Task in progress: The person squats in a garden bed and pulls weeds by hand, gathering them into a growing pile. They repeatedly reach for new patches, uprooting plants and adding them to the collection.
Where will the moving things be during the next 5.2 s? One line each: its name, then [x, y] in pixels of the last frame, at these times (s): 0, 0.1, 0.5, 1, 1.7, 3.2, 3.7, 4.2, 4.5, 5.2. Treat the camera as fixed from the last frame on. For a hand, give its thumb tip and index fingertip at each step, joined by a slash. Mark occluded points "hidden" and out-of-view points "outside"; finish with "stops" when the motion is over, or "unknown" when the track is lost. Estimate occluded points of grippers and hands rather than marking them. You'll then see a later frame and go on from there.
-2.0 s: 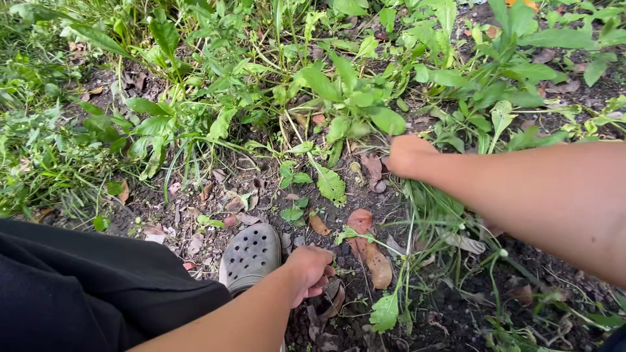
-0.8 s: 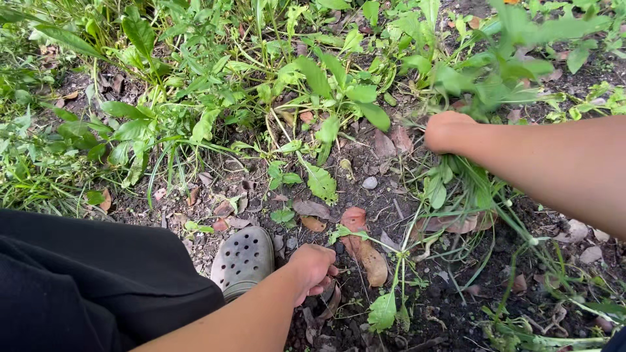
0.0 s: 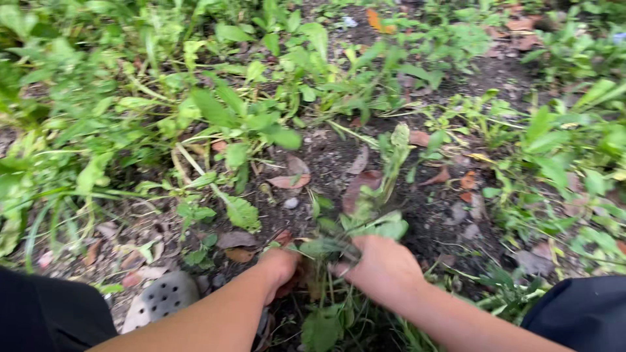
bunch of leafy weeds and grass: [347, 279] [365, 270] [511, 257] [474, 257] [408, 203] [418, 210] [404, 275] [524, 268] [517, 286] [527, 293]
left hand: [302, 257]/[304, 264] [307, 252]/[307, 256] [328, 211]/[301, 195] [392, 189]/[380, 182] [317, 201]/[317, 202] [309, 208]/[314, 221] [313, 204]/[305, 206] [359, 178]/[356, 160] [406, 214]/[410, 209] [429, 218]/[432, 217]
right hand: [338, 267]/[357, 258] [368, 251]/[385, 248] [498, 209]/[515, 214] [482, 227]/[486, 235] [386, 181]/[377, 168] [394, 182]/[399, 180] [393, 244]/[401, 237] [496, 221]/[516, 222] [501, 235]/[510, 239] [509, 239]/[517, 240]

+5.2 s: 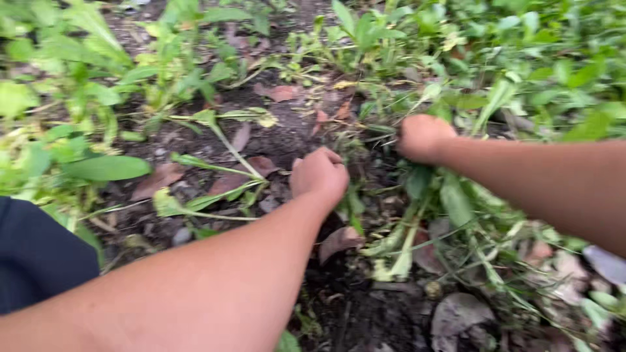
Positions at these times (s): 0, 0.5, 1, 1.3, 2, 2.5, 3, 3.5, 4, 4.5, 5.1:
bunch of leafy weeds and grass: [437, 181] [435, 165] [444, 211] [408, 195] [422, 189] [422, 198] [293, 132] [374, 84] hidden hidden hidden
left hand: [336, 166]/[337, 163] [288, 190]/[294, 187] [310, 174]/[317, 173] [321, 162]/[324, 157] [264, 184]/[267, 179] [338, 146]/[329, 85] [259, 150]/[249, 153] [357, 156]/[335, 142] [311, 169]/[289, 126] [290, 174]/[281, 110] [290, 174]/[282, 111]
right hand: [403, 145]/[408, 143] [405, 142]/[406, 142] [419, 168]/[426, 163] [382, 164]/[389, 142] [387, 157]/[399, 155] [360, 170]/[371, 155] [284, 117]/[288, 100] [385, 104]/[382, 114] [412, 101]/[403, 98] [356, 97]/[360, 98] [354, 141]/[362, 142]

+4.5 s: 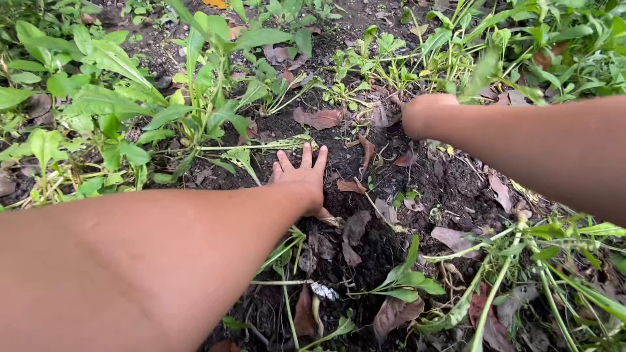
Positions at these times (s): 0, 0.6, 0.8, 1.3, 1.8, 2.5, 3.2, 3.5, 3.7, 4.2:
small green leafy sprig: [403, 279] [403, 279] [403, 279] [403, 279] [403, 279] [403, 279] [400, 316] [457, 246] outside hidden
left hand: [331, 223]/[322, 144] [330, 221]/[323, 144] [338, 228]/[323, 145] [295, 300]/[229, 234] outside [342, 301]/[324, 258] [339, 322]/[335, 274] [360, 343]/[362, 294] [366, 345]/[371, 302] [351, 348]/[354, 304]
right hand: [411, 122]/[415, 121] [411, 192]/[420, 190] [417, 200]/[431, 199] [392, 219]/[401, 202] [359, 199]/[378, 194] [505, 206]/[513, 205] outside/[391, 300] [534, 263]/[524, 245] outside [504, 308]/[513, 269]

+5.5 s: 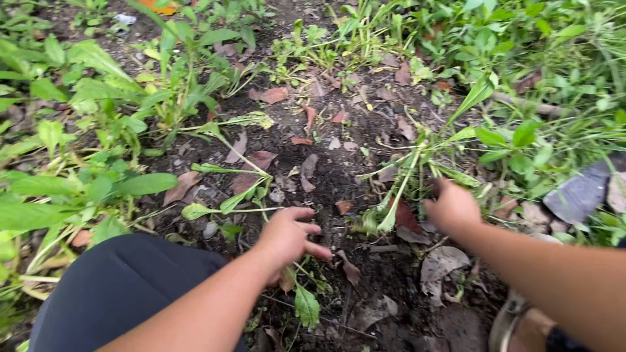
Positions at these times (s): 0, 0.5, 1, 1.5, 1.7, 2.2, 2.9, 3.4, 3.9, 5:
handful of thin weed scraps: hidden [436, 227] [442, 252] [400, 279] [458, 257] [498, 176] hidden hidden hidden hidden
left hand: [301, 234]/[313, 216] [288, 220]/[291, 208] [301, 219]/[311, 205] [326, 208]/[323, 200] [370, 211]/[366, 215] [341, 222]/[327, 233] outside outside outside outside
right hand: [421, 206]/[429, 188] [446, 205]/[445, 207] [465, 255]/[463, 265] [425, 258]/[428, 259] [457, 259]/[448, 258] [568, 196]/[549, 194] [391, 324]/[376, 322] outside outside [19, 335]/[42, 326]

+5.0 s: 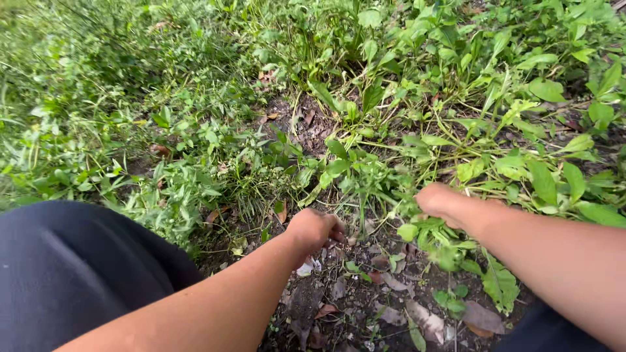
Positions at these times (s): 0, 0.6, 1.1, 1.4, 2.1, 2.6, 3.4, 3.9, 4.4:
clump of long grass: [367, 191] [367, 191] [367, 191] [355, 183] [357, 202] [404, 242] [311, 253] [345, 239] [353, 245]
left hand: [334, 222]/[344, 232] [330, 213]/[332, 217] [335, 214]/[337, 220] [322, 218]/[330, 220] [324, 219]/[328, 226] [335, 218]/[333, 227] [314, 224]/[322, 229] [358, 208]/[363, 217] [380, 201]/[389, 219]
right hand: [415, 198]/[418, 205] [383, 142]/[386, 148] [385, 183]/[387, 190] [379, 151]/[374, 151] [362, 189]/[366, 192] [415, 249]/[422, 261] [413, 170]/[429, 174] [425, 172]/[429, 185] [365, 229]/[373, 225]

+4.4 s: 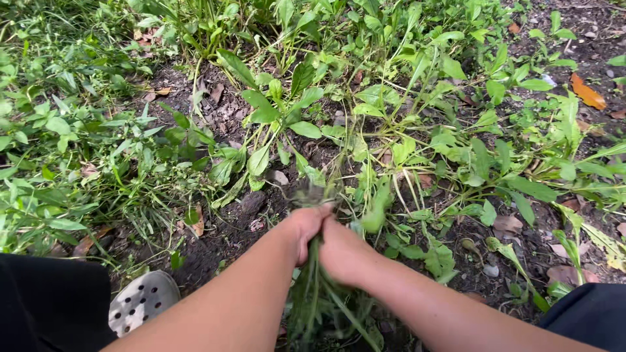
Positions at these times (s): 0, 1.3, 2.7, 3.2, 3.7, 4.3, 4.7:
clump of long grass: [318, 274] [332, 287] hidden hidden hidden hidden hidden
broad-leaved weed plant: [499, 178] [499, 178] [450, 221] [442, 189] [447, 187] [519, 149] [440, 214]
left hand: [325, 196]/[336, 215] [336, 227]/[344, 248] [351, 218]/[354, 223] [331, 226]/[333, 228] [333, 228]/[334, 230] [359, 218]/[360, 223] [364, 223]/[368, 236]
right hand: [314, 233]/[319, 225] [332, 243]/[332, 232] [439, 205]/[425, 202] [465, 206]/[466, 200] [547, 203]/[556, 203] [486, 163]/[476, 171] [428, 216]/[415, 228]

